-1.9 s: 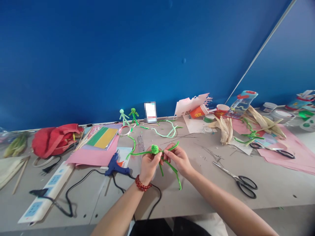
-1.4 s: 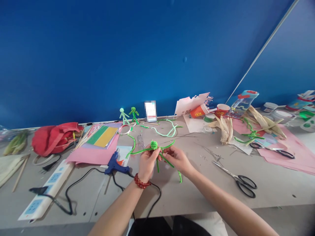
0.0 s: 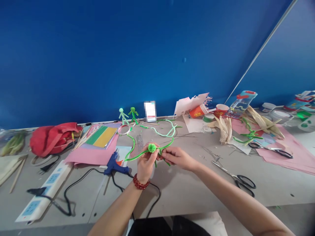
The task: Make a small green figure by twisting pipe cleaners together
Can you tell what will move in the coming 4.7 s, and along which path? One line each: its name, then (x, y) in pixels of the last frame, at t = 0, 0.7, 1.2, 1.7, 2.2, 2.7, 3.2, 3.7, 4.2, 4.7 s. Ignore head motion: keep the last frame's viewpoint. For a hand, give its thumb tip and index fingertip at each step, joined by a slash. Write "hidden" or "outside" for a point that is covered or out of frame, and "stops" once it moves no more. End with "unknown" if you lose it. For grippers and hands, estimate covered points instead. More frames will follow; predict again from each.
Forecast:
green pipe cleaner figure with long limbs: (153, 150) (159, 155) (156, 155) (153, 151) (151, 148) (153, 149) (156, 150) (155, 150) (151, 148) (154, 150)
left hand: (158, 149)/(158, 151) (163, 154)/(162, 154) (161, 155)/(161, 155) (159, 150)/(159, 150) (157, 147)/(156, 146) (158, 149)/(158, 149) (159, 149)/(159, 149) (159, 150)/(158, 150) (156, 147)/(155, 145) (158, 148)/(157, 148)
right hand: (162, 155)/(165, 162) (167, 148)/(169, 151) (166, 152)/(169, 157) (166, 152)/(164, 148) (163, 151)/(161, 150) (163, 148)/(163, 147) (162, 148)/(163, 147) (160, 147)/(162, 149) (161, 152)/(161, 151) (166, 147)/(164, 150)

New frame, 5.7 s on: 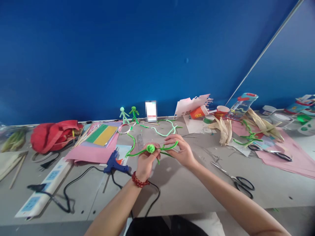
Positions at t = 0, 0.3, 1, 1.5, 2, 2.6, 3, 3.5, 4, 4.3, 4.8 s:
right hand: (166, 149)/(165, 147) (164, 151)/(162, 149) (162, 148)/(162, 146) (161, 148)/(162, 144) (164, 156)/(163, 155) (167, 160)/(162, 159) (172, 149)/(169, 151) (166, 151)/(168, 155) (168, 156)/(168, 159) (171, 142)/(171, 145) (166, 148)/(169, 152)

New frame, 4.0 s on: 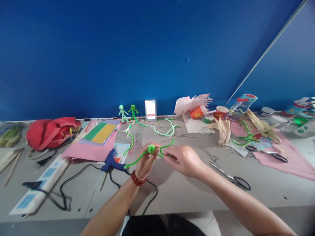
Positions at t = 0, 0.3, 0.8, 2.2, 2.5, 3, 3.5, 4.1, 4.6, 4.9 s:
right hand: (167, 155)/(166, 159) (169, 141)/(170, 144) (165, 147)/(168, 151) (162, 153)/(167, 160) (162, 156)/(168, 163) (167, 145)/(169, 150) (168, 148)/(172, 152) (163, 150)/(161, 147) (166, 149)/(166, 147) (166, 150)/(164, 149)

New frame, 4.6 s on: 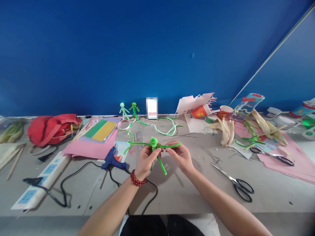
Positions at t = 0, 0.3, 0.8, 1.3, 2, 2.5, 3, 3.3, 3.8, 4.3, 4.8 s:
green pipe cleaner figure with long limbs: (155, 146) (154, 147) (157, 154) (153, 149) (149, 148) (149, 151) (156, 158) (151, 157) (150, 154) (154, 159) (146, 154)
left hand: (161, 148)/(159, 147) (160, 149)/(160, 149) (159, 152)/(160, 152) (162, 150)/(161, 149) (160, 148)/(157, 148) (159, 148)/(157, 150) (164, 157)/(164, 157) (161, 156)/(159, 156) (158, 149)/(156, 151) (162, 156)/(162, 156) (157, 151)/(153, 152)
right hand: (167, 149)/(167, 147) (167, 151)/(165, 149) (168, 148)/(166, 152) (166, 150)/(164, 155) (164, 155)/(164, 153) (167, 159)/(161, 160) (167, 146)/(169, 147) (167, 149)/(169, 148) (163, 156)/(166, 160) (167, 146)/(169, 148) (165, 153)/(165, 156)

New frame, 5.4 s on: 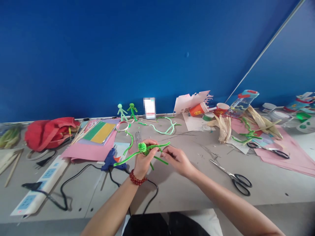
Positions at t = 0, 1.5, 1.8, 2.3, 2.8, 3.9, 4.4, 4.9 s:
left hand: (156, 148)/(154, 145) (160, 149)/(161, 149) (160, 151)/(160, 152) (155, 148)/(155, 149) (157, 147)/(156, 148) (158, 150)/(158, 149) (158, 152)/(157, 153) (156, 149)/(157, 149)
right hand: (163, 154)/(163, 159) (166, 151)/(165, 154) (165, 143)/(168, 147) (160, 151)/(164, 158) (167, 148)/(167, 152) (164, 157)/(165, 161) (164, 147)/(168, 152) (161, 153)/(164, 161)

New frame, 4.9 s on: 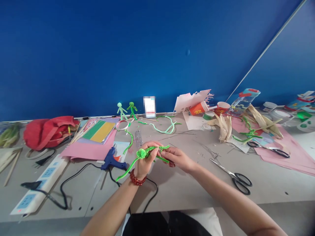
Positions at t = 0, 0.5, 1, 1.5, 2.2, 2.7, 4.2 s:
green pipe cleaner figure with long limbs: (144, 153) (144, 154) (146, 151) (149, 146) (149, 147) (147, 150) (146, 150)
left hand: (157, 148)/(157, 148) (157, 149)/(157, 148) (160, 149)/(158, 148) (161, 150)/(160, 142) (161, 148)/(162, 144) (162, 149)/(162, 146) (161, 149)/(162, 148)
right hand: (161, 152)/(164, 160) (162, 154)/(166, 162) (165, 149)/(167, 155) (169, 146)/(170, 151) (170, 146)/(170, 145) (168, 148)/(169, 149) (168, 150)/(167, 152)

